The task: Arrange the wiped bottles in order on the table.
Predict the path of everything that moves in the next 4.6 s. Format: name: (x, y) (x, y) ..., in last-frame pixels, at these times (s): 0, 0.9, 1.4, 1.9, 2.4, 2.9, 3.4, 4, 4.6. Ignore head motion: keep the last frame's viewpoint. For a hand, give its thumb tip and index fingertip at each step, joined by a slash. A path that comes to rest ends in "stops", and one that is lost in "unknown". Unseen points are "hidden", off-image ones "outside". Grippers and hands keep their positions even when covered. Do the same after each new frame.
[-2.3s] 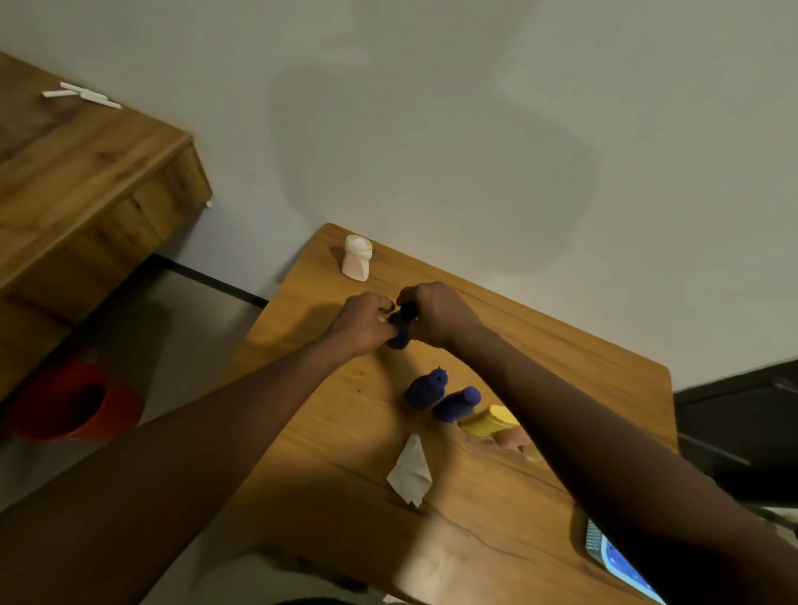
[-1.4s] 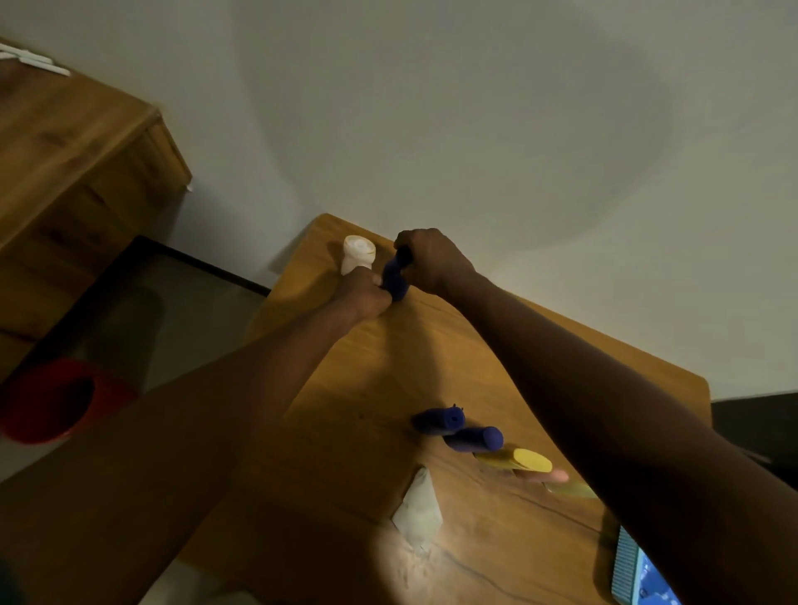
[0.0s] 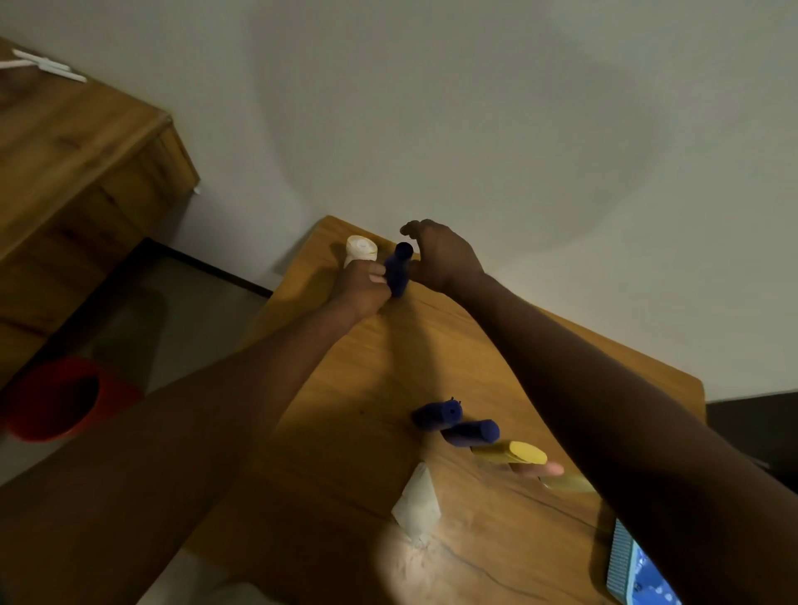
blue bottle with nozzle cap: (438, 414) (438, 414) (432, 415) (445, 324) (438, 284) (429, 288) (426, 288) (428, 287) (429, 281)
left hand: (384, 289)/(387, 276) (403, 412)/(413, 400) (414, 427)/(420, 409) (438, 350)/(443, 329) (431, 312)/(433, 298) (424, 324)/(426, 305) (423, 325)/(420, 299) (434, 337)/(433, 317) (453, 417)/(457, 400)
right hand: (410, 268)/(405, 230) (435, 423)/(429, 379) (446, 420)/(441, 400) (459, 331)/(458, 311) (453, 281)/(449, 262) (445, 282)/(438, 264) (439, 281)/(432, 264) (451, 281)/(445, 266) (474, 419)/(465, 394)

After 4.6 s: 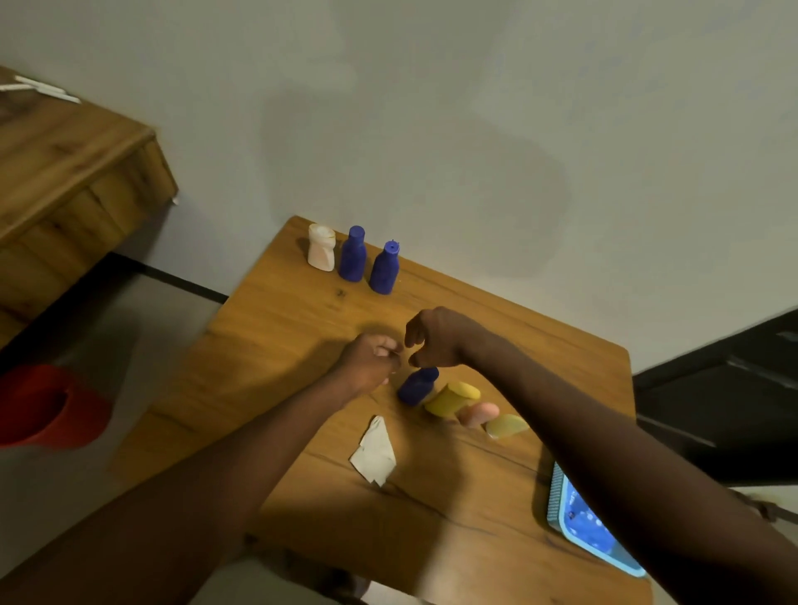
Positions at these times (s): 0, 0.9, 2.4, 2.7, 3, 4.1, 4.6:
small blue bottle: (418, 385) (420, 343) (412, 283) stops
yellow bottle: (451, 399) (451, 399) (451, 399) (451, 399) (451, 399) (447, 399) (453, 357)
left hand: (399, 361)/(403, 350) (416, 344)/(425, 335) (405, 298)/(408, 285) (405, 297)/(406, 280) (415, 302)/(416, 287) (439, 419)/(436, 392) (446, 375)/(442, 348)
right hand: (415, 358)/(409, 342) (428, 338)/(425, 318) (422, 272)/(416, 256) (422, 271)/(417, 250) (432, 272)/(425, 260) (462, 401)/(454, 374) (465, 355)/(458, 330)

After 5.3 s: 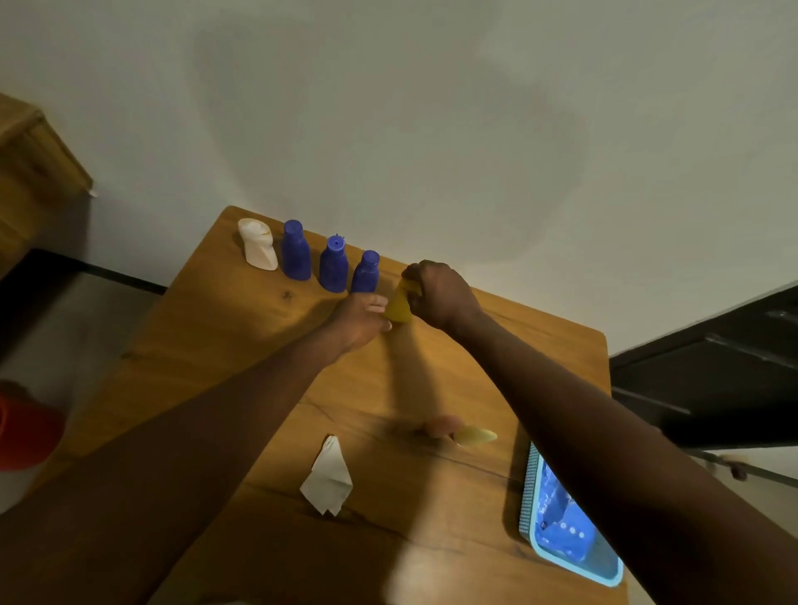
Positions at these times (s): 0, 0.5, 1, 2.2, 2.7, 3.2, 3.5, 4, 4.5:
yellow bottle: (400, 301) (398, 286) stops
small pink bottle: (441, 427) (441, 427) (441, 427) (441, 427) (441, 427) (444, 420) (442, 386) (430, 318) (427, 300)
left hand: (390, 327)/(386, 301) (389, 316)/(386, 290) (393, 317)/(388, 288) (419, 390)/(424, 369) (444, 450)/(439, 429) (440, 446)/(439, 419) (437, 411)/(433, 380) (430, 343)/(422, 318) (424, 337)/(423, 308)
right hand: (413, 297)/(407, 273) (413, 282)/(406, 265) (411, 277)/(407, 266) (452, 353)/(437, 345) (461, 443)/(451, 409) (455, 429)/(458, 425) (454, 392)/(458, 389) (442, 310)/(442, 306) (441, 292)/(440, 288)

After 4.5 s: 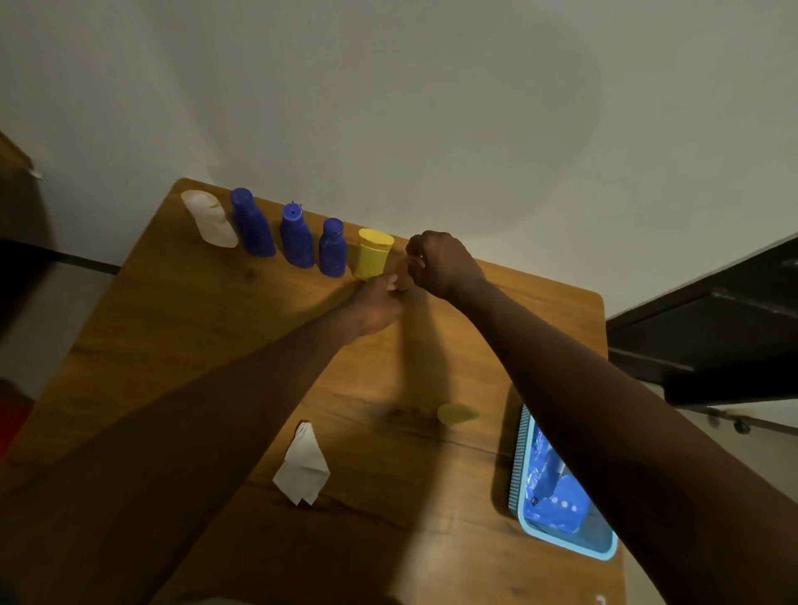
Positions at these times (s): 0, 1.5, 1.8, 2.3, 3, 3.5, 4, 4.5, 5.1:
pale yellow-green tube: (456, 413) (456, 413) (458, 410) (457, 404) (446, 302) (442, 281) stops
left hand: (398, 313)/(398, 280) (442, 409)/(446, 393) (446, 435)/(448, 411) (452, 431)/(450, 403) (435, 330)/(432, 303) (432, 321)/(431, 282) (429, 321)/(428, 281) (431, 323)/(429, 283) (410, 343)/(409, 301)
right hand: (415, 261)/(415, 257) (457, 367)/(469, 368) (462, 426)/(464, 393) (475, 416)/(470, 396) (461, 299)/(459, 290) (457, 278)/(453, 264) (459, 279)/(456, 262) (462, 282)/(461, 254) (442, 324)/(440, 298)

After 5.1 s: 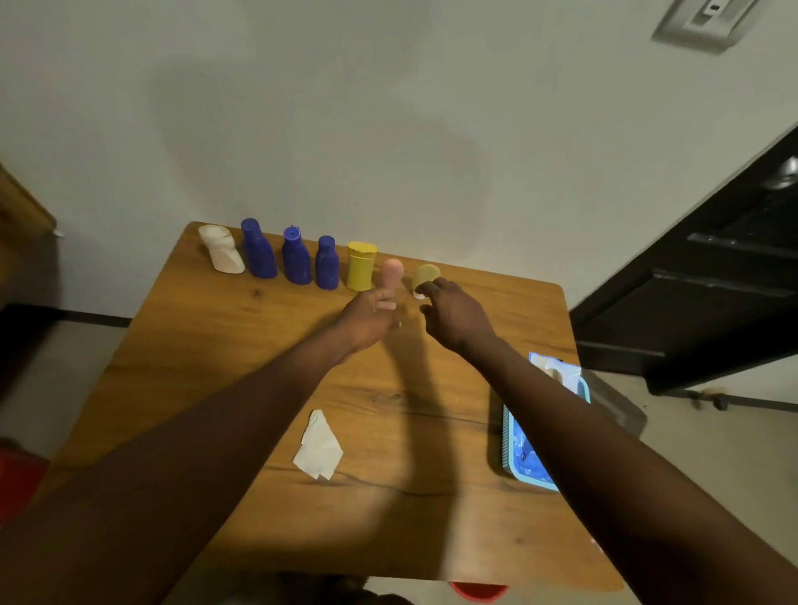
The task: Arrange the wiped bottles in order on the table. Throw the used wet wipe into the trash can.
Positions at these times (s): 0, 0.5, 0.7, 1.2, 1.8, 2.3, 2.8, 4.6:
white wet wipe: (318, 448) (318, 448) (318, 448) (312, 450) (336, 435) (402, 435) (470, 487) (507, 572)
left hand: (399, 321)/(395, 291) (340, 392)/(338, 364) (313, 415)/(311, 391) (306, 452)/(297, 424) (341, 434)/(340, 413) (398, 433)/(404, 418) (462, 483)/(468, 472) (507, 584)/(506, 572)
right hand: (424, 307)/(420, 287) (372, 375)/(366, 356) (358, 399)/(350, 382) (341, 449)/(339, 450) (351, 439)/(338, 434) (409, 434)/(403, 424) (474, 491)/(471, 475) (507, 579)/(507, 561)

